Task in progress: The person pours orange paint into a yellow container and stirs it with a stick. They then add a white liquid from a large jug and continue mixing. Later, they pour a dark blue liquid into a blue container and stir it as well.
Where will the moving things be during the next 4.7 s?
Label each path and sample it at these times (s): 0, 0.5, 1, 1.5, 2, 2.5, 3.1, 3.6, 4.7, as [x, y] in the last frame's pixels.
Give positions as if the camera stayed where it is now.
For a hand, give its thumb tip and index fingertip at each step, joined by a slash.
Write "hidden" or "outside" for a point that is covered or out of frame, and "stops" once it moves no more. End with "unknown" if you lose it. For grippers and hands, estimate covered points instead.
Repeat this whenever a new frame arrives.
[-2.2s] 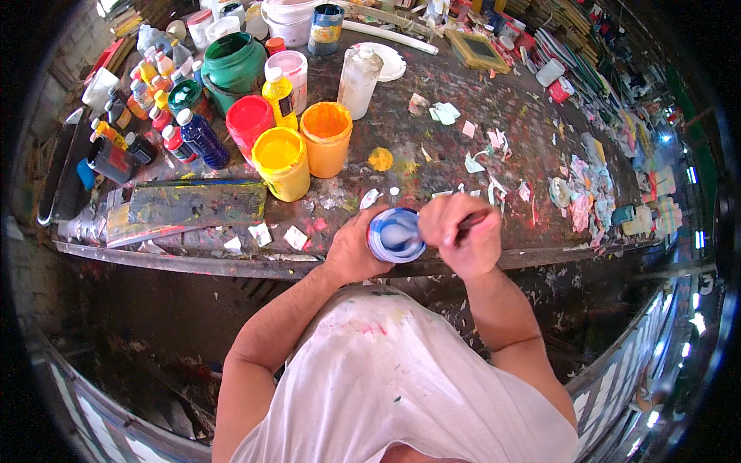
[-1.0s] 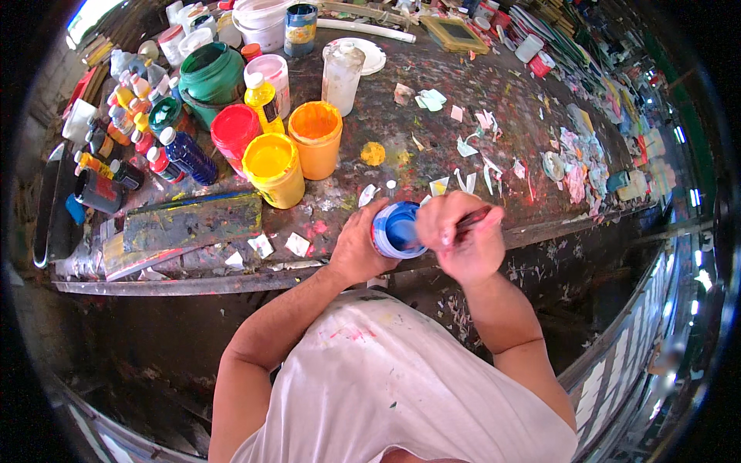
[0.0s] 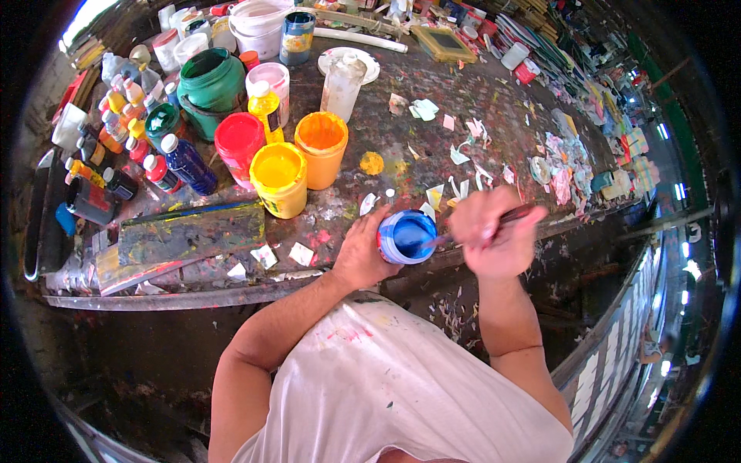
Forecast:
blue paint jar: [406, 237] [391, 229] [383, 214] stops
long flat stirring stick: [477, 229] [451, 226] [463, 179] [435, 191] [440, 186] [462, 180] [445, 184] [443, 187] [457, 183]
left hand: [398, 262]/[386, 203] [395, 250]/[365, 195] [383, 244]/[353, 187] stops
right hand: [553, 214]/[491, 237] [520, 222]/[460, 236] [512, 164]/[455, 182] [481, 156]/[429, 195] [515, 170]/[449, 188] [540, 144]/[479, 175] [510, 144]/[449, 181] [528, 165]/[457, 186] [516, 162]/[448, 194]

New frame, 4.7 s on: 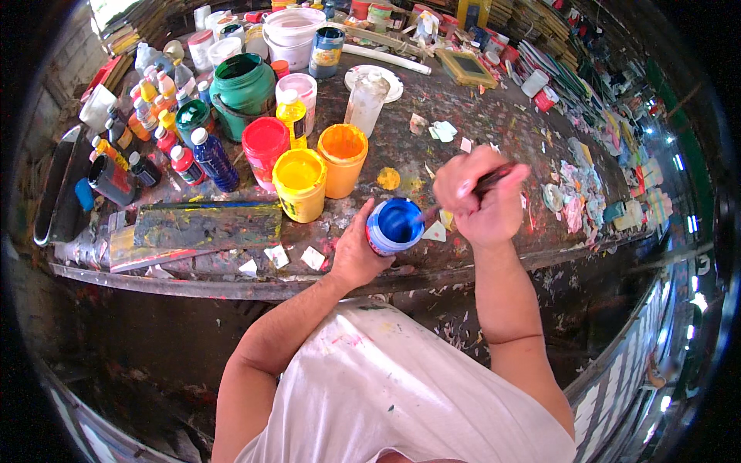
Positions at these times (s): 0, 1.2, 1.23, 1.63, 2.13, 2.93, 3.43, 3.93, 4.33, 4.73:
long flat stirring stick: [463, 194] [444, 207] [452, 201] [455, 203] [471, 184] [478, 196] [471, 197] [441, 224] [435, 213] [436, 193]
right hand: [519, 176]/[455, 205] [480, 187]/[420, 220] [490, 186]/[427, 213] [483, 199]/[429, 214] [529, 130]/[497, 152] [515, 185]/[466, 189] [571, 152]/[542, 153] [483, 212]/[436, 215] [479, 189]/[432, 207] [478, 162]/[446, 159]

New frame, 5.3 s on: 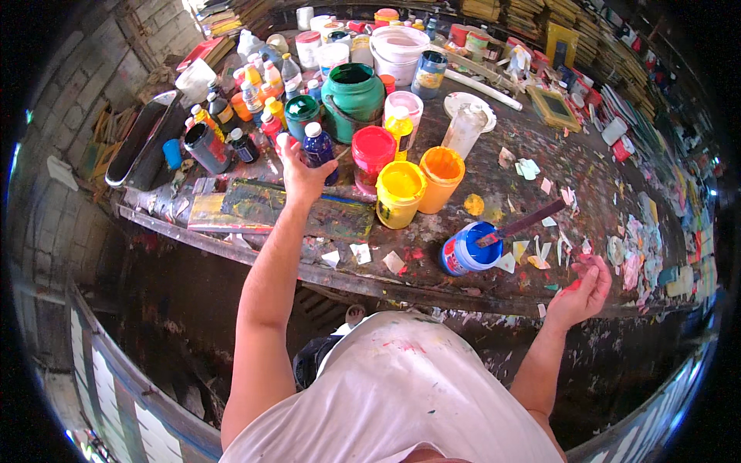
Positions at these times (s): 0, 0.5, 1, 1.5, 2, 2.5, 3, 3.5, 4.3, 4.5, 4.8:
tall dark blue bottle with white cap: [321, 153] [304, 144] [287, 157] [319, 200] [329, 145] stops
small dark pigment bottle with label: hidden hidden hidden hidden [213, 93] [213, 93] [213, 93] [213, 93] [222, 86] [213, 68] [201, 65]
small white bottle cap: hidden hidden hidden hidden [210, 84] [210, 84] [210, 84] [210, 84] [216, 76] [204, 56] [195, 45]
left hand: [329, 162]/[287, 134] [300, 130]/[295, 122] [302, 159]/[287, 140] [338, 219]/[322, 168] [348, 159]/[321, 127] [340, 166]/[314, 130] [196, 123]/[194, 118] [207, 95]/[199, 85] [230, 83]/[216, 71] [218, 61]/[212, 50] [196, 62]/[218, 29]
right hand: [594, 269]/[595, 257] [586, 296]/[589, 284] [555, 273]/[555, 263] [410, 259]/[408, 249] [385, 277]/[378, 271] [398, 269]/[398, 262] [376, 264]/[378, 257] [372, 295]/[375, 289] [372, 302]/[378, 296] [371, 299]/[375, 293] [369, 294]/[372, 290]

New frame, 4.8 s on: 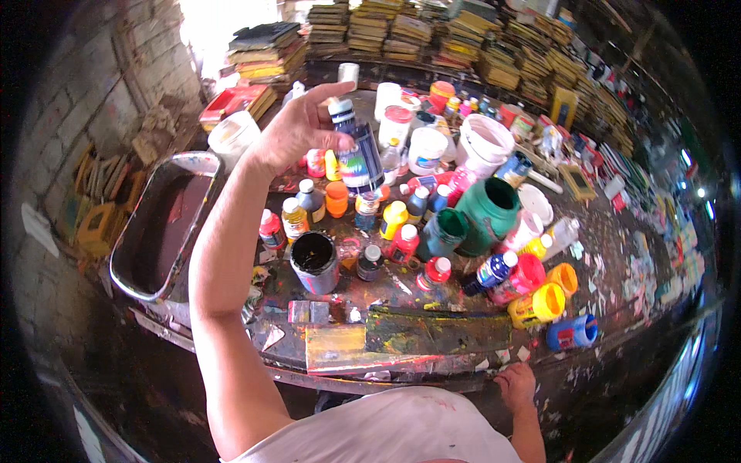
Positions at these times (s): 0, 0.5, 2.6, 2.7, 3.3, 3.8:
small dark pigment bottle with label: [358, 153] [499, 288] [524, 354] [526, 355] [549, 338] [573, 331]
small white bottle cap: [340, 110] [499, 262] [574, 346] [576, 347] [609, 340] [616, 336]
left hand: [352, 146]/[354, 89] [493, 305]/[486, 204] [528, 365]/[533, 339] [527, 364]/[535, 338] [555, 355]/[544, 325] [553, 342]/[575, 320]
right hand: [496, 381]/[501, 378] [488, 379]/[493, 376] [571, 354]/[577, 339] [575, 352]/[584, 338] [606, 344]/[617, 334] [612, 341]/[622, 330]

